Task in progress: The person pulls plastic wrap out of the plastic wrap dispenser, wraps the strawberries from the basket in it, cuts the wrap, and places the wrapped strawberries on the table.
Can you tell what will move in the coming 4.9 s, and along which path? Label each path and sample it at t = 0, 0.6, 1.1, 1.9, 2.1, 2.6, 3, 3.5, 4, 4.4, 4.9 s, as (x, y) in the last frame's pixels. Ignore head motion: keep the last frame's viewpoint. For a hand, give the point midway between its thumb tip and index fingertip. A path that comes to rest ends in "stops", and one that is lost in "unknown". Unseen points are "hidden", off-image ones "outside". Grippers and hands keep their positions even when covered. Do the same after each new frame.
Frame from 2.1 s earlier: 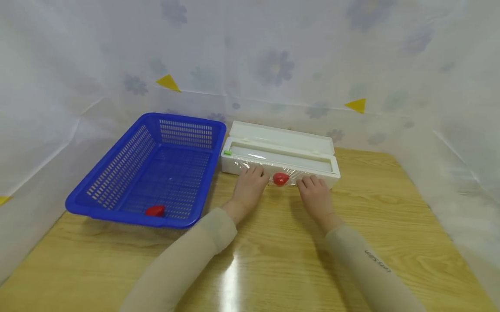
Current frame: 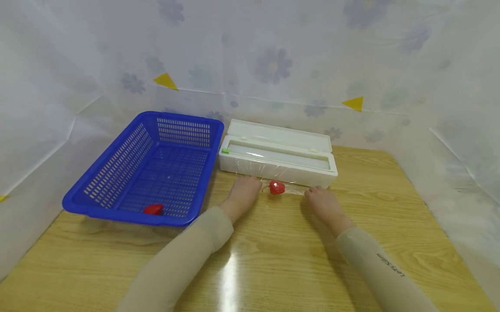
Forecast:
left hand: (257, 189) (258, 188) (258, 188) (257, 188) (257, 188) (257, 186) (259, 187) (260, 187) (267, 183) stops
right hand: (313, 199) (306, 190) (307, 189) (312, 196) (312, 197) (312, 196) (313, 194) (294, 187) stops

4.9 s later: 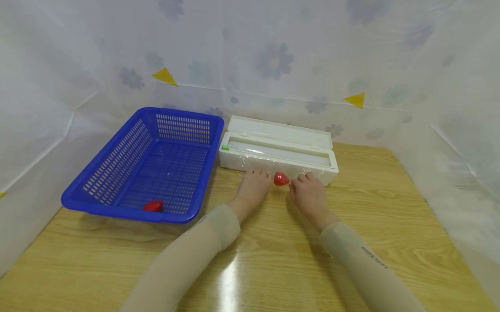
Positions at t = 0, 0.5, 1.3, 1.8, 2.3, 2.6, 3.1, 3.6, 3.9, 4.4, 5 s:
clear plastic wrap sheet: (279, 172) (280, 174) (281, 174) (281, 173) (281, 173) (281, 173) (279, 173) (277, 176) (288, 165) stops
left hand: (270, 181) (268, 185) (268, 186) (268, 187) (268, 188) (268, 186) (267, 186) (257, 179) (236, 160) (231, 160) (230, 158)
right hand: (294, 184) (292, 188) (320, 174) (319, 175) (319, 179) (322, 178) (324, 175) (324, 175) (324, 175) (324, 173) (328, 171)

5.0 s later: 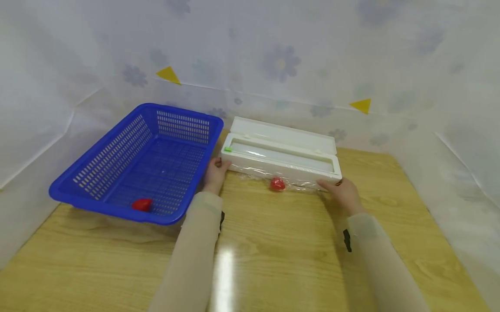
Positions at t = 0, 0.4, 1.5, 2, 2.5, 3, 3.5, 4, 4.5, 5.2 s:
green slide cutter: (227, 149) (227, 149) (227, 149) (227, 149) (229, 151) (234, 151) (265, 157) (283, 160) (320, 166) (338, 168)
right hand: (327, 182) (329, 186) (332, 184) (271, 141) (234, 151) (239, 154) (268, 159) (285, 162) (325, 168) (355, 177)

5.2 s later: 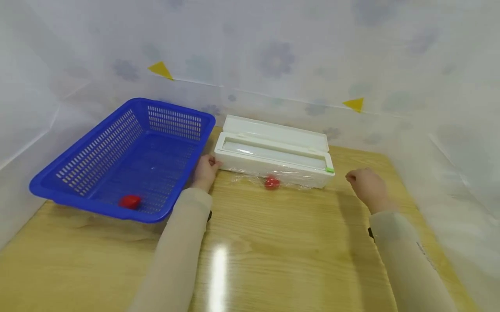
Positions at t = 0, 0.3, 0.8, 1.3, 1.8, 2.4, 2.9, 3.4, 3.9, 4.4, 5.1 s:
red strawberry: (272, 182) (272, 182) (272, 182) (272, 182) (273, 183) (266, 187) (268, 188) (266, 188) (263, 176) (260, 175) (270, 173)
clear plastic wrap sheet: (272, 175) (271, 176) (269, 180) (271, 182) (270, 183) (264, 189) (263, 193) (268, 195) (265, 185) (267, 191) (271, 179)
left hand: (222, 162) (221, 162) (233, 174) (250, 174) (258, 187) (260, 185) (260, 188) (257, 186) (260, 173) (263, 170) (273, 166)
right hand: (347, 179) (313, 170) (304, 186) (294, 184) (283, 187) (270, 186) (271, 194) (272, 194) (271, 182) (279, 186) (276, 186)

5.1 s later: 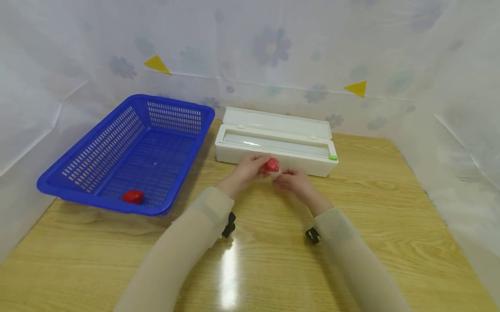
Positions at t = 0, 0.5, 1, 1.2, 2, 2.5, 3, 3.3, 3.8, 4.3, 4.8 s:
red strawberry: (271, 165) (273, 167) (274, 168) (276, 167) (274, 174) (277, 171) (275, 166) (276, 168) (328, 183) (348, 174) (333, 176)
clear plastic wrap sheet: (272, 170) (274, 169) (274, 168) (277, 167) (274, 171) (277, 168) (275, 164) (276, 165) (326, 180) (347, 172) (334, 177)
left hand: (274, 157) (274, 157) (272, 156) (271, 157) (275, 162) (277, 159) (275, 158) (275, 160) (252, 152) (239, 148) (232, 148)
right hand: (278, 177) (279, 164) (280, 162) (281, 162) (279, 166) (282, 162) (280, 160) (280, 164) (330, 180) (350, 173) (357, 171)

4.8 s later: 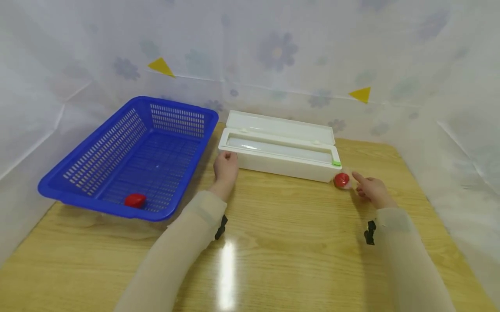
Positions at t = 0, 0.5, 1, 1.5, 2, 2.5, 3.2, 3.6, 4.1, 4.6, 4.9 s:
left hand: (235, 152) (236, 142) (244, 140) stops
right hand: (360, 177) (342, 158) (327, 164) (327, 162) (331, 157) (331, 157) (333, 159) (334, 158) (335, 164) (339, 157) (345, 153)

